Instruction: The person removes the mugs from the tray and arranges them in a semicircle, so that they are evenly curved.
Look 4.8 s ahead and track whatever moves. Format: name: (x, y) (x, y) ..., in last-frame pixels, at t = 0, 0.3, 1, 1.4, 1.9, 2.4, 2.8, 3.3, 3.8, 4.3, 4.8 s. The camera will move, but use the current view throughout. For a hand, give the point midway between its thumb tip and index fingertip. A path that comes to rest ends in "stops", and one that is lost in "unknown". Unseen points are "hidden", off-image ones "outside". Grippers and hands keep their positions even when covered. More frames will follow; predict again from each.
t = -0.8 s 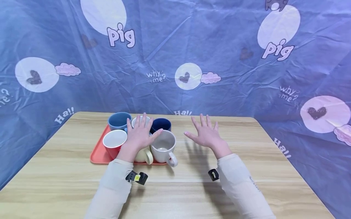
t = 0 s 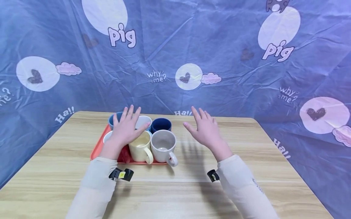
left hand: (147, 115) (136, 116) (109, 125) (102, 132) (99, 140) (104, 148) (102, 151) (102, 153) unknown
right hand: (191, 115) (188, 121) (181, 137) (178, 147) (173, 156) (171, 158) (172, 158) (173, 157) stops

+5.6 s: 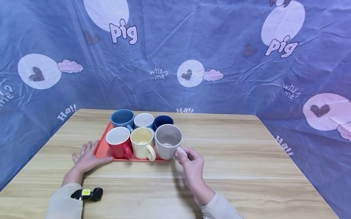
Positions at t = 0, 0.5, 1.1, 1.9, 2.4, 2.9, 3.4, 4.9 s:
gray mug: (168, 141) (180, 134) (201, 122) (216, 119) (225, 118) (229, 119) (227, 119) (224, 119)
right hand: (182, 151) (195, 144) (215, 130) (228, 124) (236, 122) (238, 123) (236, 123) (231, 123)

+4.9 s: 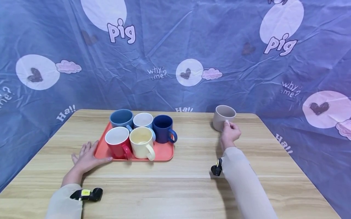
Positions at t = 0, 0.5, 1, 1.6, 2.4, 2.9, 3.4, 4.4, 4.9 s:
right hand: (231, 122) (230, 123) (232, 123) (233, 113) (203, 113) (184, 121) (171, 133) (154, 146) (150, 149)

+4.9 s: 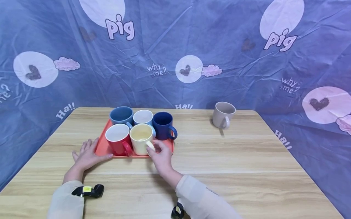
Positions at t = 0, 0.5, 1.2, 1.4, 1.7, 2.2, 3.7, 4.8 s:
cream yellow mug: (141, 139) (141, 139) (142, 139) (142, 139) (142, 139) (144, 136) (185, 111) (205, 113)
right hand: (151, 146) (150, 146) (150, 146) (150, 146) (151, 145) (155, 142) (200, 117) (216, 116)

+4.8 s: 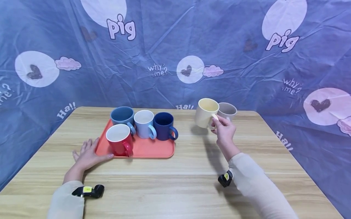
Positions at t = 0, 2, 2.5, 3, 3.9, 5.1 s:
right hand: (218, 117) (217, 123) (217, 123) (216, 122) (216, 122) (201, 106)

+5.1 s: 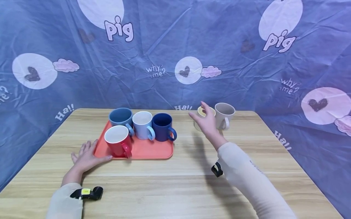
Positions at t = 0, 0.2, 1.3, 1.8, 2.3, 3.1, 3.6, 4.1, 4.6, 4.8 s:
right hand: (199, 107) (190, 107) (144, 125) (132, 139) (127, 148) (125, 147) (127, 146) (128, 146) (128, 144) (129, 141)

